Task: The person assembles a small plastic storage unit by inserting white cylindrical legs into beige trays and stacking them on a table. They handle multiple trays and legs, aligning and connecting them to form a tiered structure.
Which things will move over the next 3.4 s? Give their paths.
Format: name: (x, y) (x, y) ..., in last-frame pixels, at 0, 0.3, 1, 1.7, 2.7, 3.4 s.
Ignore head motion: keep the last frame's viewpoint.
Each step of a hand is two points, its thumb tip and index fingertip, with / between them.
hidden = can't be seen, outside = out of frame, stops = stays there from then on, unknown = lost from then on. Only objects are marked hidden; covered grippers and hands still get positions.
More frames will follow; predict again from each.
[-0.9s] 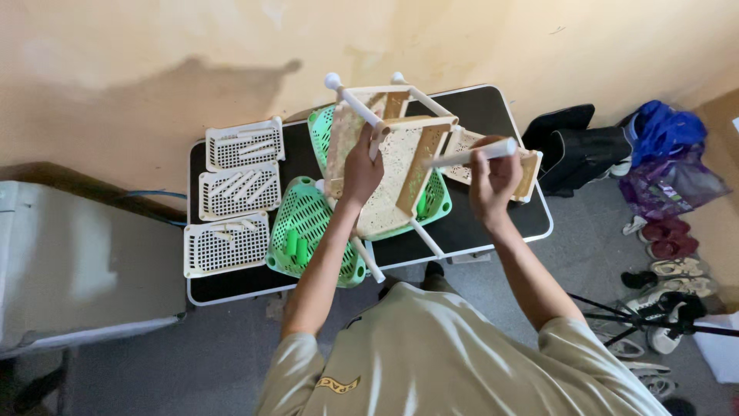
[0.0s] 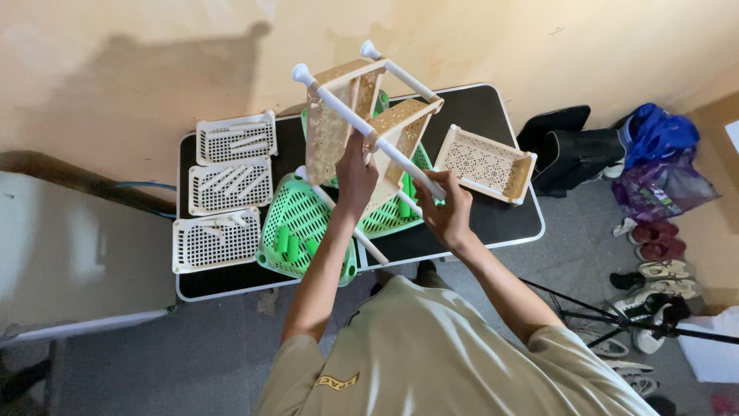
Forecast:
beige tiered rack with white legs: (364, 133) (355, 131) (363, 121) (376, 125) (326, 150) (333, 145)
white cylindrical leg: (412, 170) (403, 175) (401, 199) (414, 204) (324, 207) (336, 220)
white cylindrical leg: (480, 187) (480, 187) (480, 187) (480, 187) (481, 183) (451, 150)
left hand: (367, 158)/(358, 125) (363, 163)/(373, 124) (375, 118)/(403, 135) (378, 173)/(370, 145) (311, 178)/(310, 178) (320, 183)/(313, 169)
right hand: (415, 184)/(424, 176) (418, 188)/(412, 204) (404, 207)/(404, 225) (444, 179)/(424, 206) (479, 192)/(479, 184) (440, 148)/(434, 135)

